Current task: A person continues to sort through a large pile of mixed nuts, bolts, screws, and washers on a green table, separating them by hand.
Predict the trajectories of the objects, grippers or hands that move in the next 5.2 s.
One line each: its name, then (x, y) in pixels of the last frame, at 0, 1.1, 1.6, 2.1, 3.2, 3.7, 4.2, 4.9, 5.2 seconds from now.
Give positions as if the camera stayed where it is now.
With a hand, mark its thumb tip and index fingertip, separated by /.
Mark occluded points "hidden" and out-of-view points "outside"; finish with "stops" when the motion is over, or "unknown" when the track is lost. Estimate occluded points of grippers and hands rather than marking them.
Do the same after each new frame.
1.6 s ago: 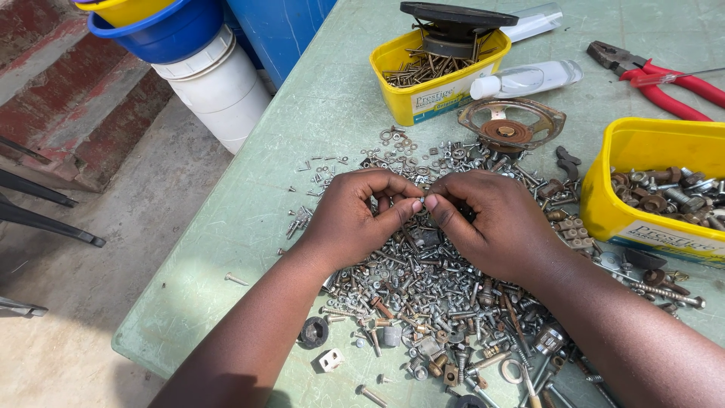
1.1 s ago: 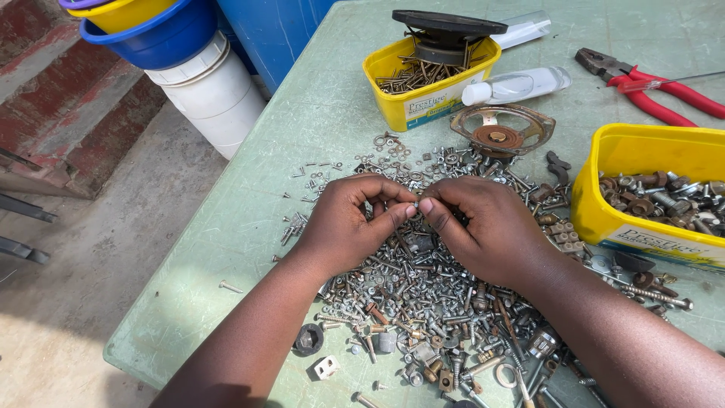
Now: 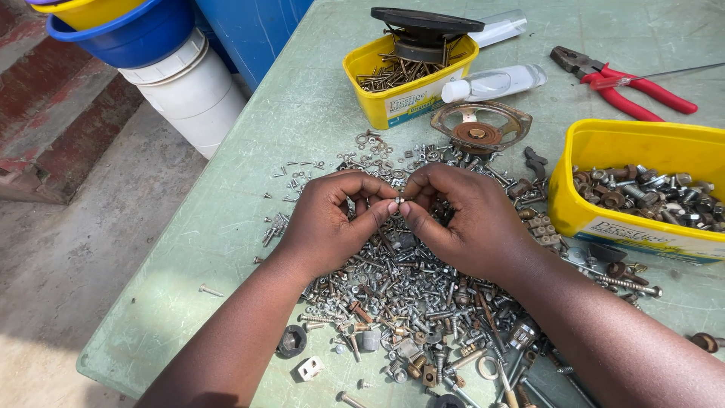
small silver screw with nut: (399, 202) (403, 202) (402, 202) (405, 199) (419, 194) (451, 147) hidden hidden hidden
left hand: (390, 200)/(396, 193) (397, 201)/(403, 194) (395, 198)/(403, 193) (396, 195)/(401, 191) (376, 184)/(388, 168) (353, 175)/(362, 163) (362, 187)/(370, 173) (379, 207)/(384, 193) (372, 239)/(373, 230)
right hand: (403, 199)/(403, 194) (414, 187)/(405, 199) (413, 188)/(410, 219) (415, 186)/(405, 193) (423, 196)/(419, 193) (454, 156)/(455, 150) (590, 67)/(577, 71) (692, 163)/(682, 129) (518, 229)/(500, 202)

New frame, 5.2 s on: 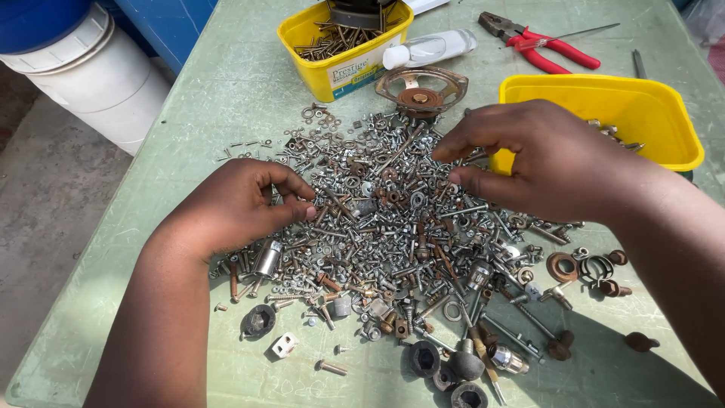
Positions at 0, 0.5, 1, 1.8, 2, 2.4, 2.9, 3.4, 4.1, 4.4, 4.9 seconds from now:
left hand: (315, 211)/(317, 203) (321, 220)/(322, 212) (320, 219)/(326, 205) (318, 222)/(326, 206) (320, 221)/(325, 208) (323, 226)/(326, 217) (332, 237)/(338, 228) (339, 240)/(341, 233) (311, 207)/(312, 209) (316, 208)/(318, 208) (317, 215)/(318, 212)
right hand: (454, 181)/(435, 157) (398, 255)/(389, 229) (390, 257)/(373, 222) (392, 252)/(383, 224) (393, 249)/(384, 223) (389, 242)/(384, 219) (391, 231)/(388, 223) (390, 232)/(382, 221) (384, 233)/(379, 219) (384, 233)/(380, 220) (387, 225)/(379, 214)

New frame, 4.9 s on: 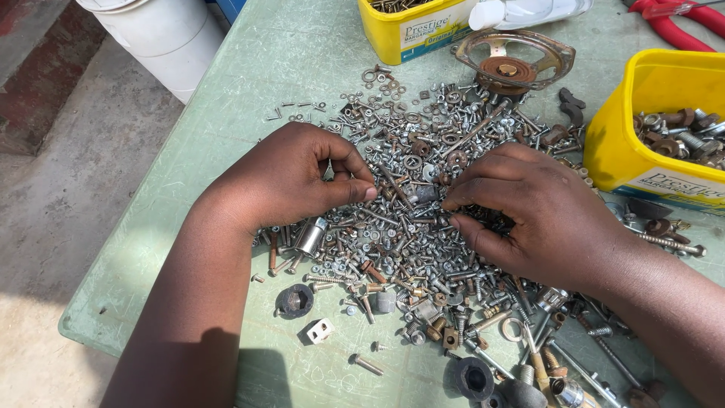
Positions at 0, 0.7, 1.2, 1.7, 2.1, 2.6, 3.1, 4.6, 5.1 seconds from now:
left hand: (372, 196)/(372, 193) (378, 198)/(383, 192) (385, 188)/(388, 170) (377, 179)/(378, 160) (324, 143)/(323, 140) (283, 136)/(290, 132) (299, 139)/(307, 132) (400, 230)/(412, 216) (392, 234)/(395, 224)
right hand: (453, 220)/(444, 206) (518, 165)/(515, 139) (559, 145)/(537, 131) (558, 150)/(542, 130) (550, 158)/(532, 137) (514, 197)/(493, 176) (400, 153)/(377, 121) (523, 245)/(508, 211) (505, 245)/(492, 224)

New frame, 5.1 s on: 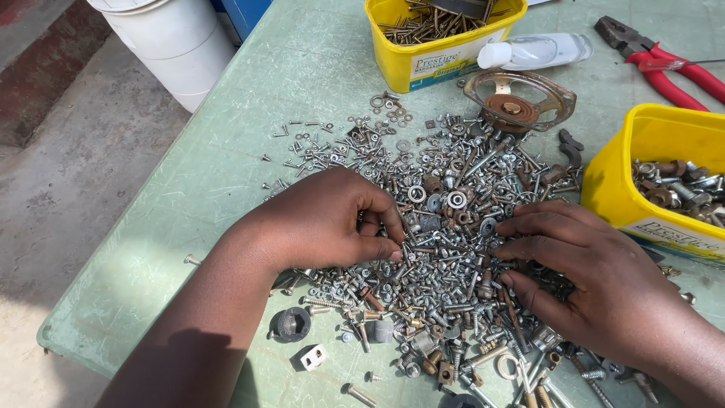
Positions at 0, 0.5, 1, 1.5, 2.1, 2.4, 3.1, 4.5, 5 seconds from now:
thin silver screw: hidden hidden hidden hidden hidden hidden (403, 209) (417, 221) (432, 238)
left hand: (396, 259)/(399, 249) (396, 288)/(390, 280) (387, 273)/(397, 282) (429, 260)/(435, 246) (385, 205)/(392, 192) (392, 212)/(396, 199) (395, 217)/(403, 203) (410, 228)/(415, 215) (428, 246)/(433, 231)
right hand: (506, 278)/(494, 256) (503, 280)/(495, 257) (522, 265)/(502, 248) (575, 289)/(547, 264) (594, 304)/(565, 267) (569, 295)/(552, 260) (529, 232)/(515, 219) (528, 242)/(517, 232) (509, 253)/(499, 244)

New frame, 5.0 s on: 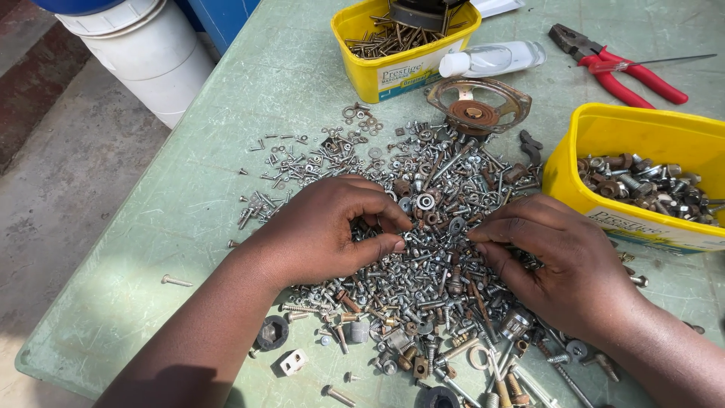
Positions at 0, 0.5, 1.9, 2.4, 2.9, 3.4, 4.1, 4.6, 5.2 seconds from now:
thick silver hex bolt: hidden hidden (619, 190) (656, 136) (493, 222) (480, 239) (491, 228) (500, 226) (463, 239)
thin silver screw: (407, 236) (396, 215) (353, 179) (358, 187) (378, 200) (398, 215) (400, 215) (401, 214) hidden
left hand: (403, 243)/(408, 229) (390, 226)/(395, 212) (347, 188)/(350, 171) (354, 196)/(356, 181) (374, 206)/(378, 190) (395, 225)/(397, 209) (395, 227)/(400, 213) (399, 224)/(402, 213) (454, 248)/(465, 231)
right hand: (479, 245)/(470, 237) (522, 227)/(498, 201) (613, 200)/(627, 180) (650, 149)/(665, 124) (501, 239)/(495, 210) (492, 245)/(466, 215) (497, 247)/(483, 216) (508, 238)/(503, 225) (472, 247)/(459, 256)

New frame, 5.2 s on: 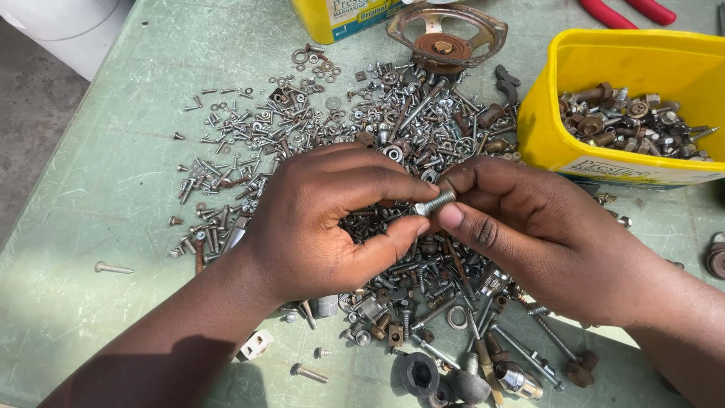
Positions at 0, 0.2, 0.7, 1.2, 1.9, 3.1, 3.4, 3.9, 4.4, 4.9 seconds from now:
thick silver hex bolt: (435, 203) (402, 171) (363, 138) (363, 138) (386, 177) (438, 242) (438, 244) (438, 241) (440, 244) (386, 188)
small metal washer: hidden hidden hidden hidden (451, 193) (445, 230) (443, 231) (444, 229) (447, 232) (455, 200)
left hand: (425, 215)/(436, 195) (395, 180)/(403, 161) (350, 148)/(362, 127) (352, 152)/(362, 127) (384, 194)/(382, 175) (429, 258)/(436, 244) (432, 264)/(435, 248) (426, 255)/(435, 244) (429, 259)/(438, 247) (381, 206)/(383, 190)
right hand: (445, 212)/(432, 223) (466, 207)/(447, 203) (468, 210)/(444, 190) (460, 213)/(448, 194) (464, 201)/(456, 204) (456, 242)/(434, 218) (451, 234)/(423, 232) (454, 239)/(431, 237) (464, 232)/(450, 263) (469, 211)/(454, 205)

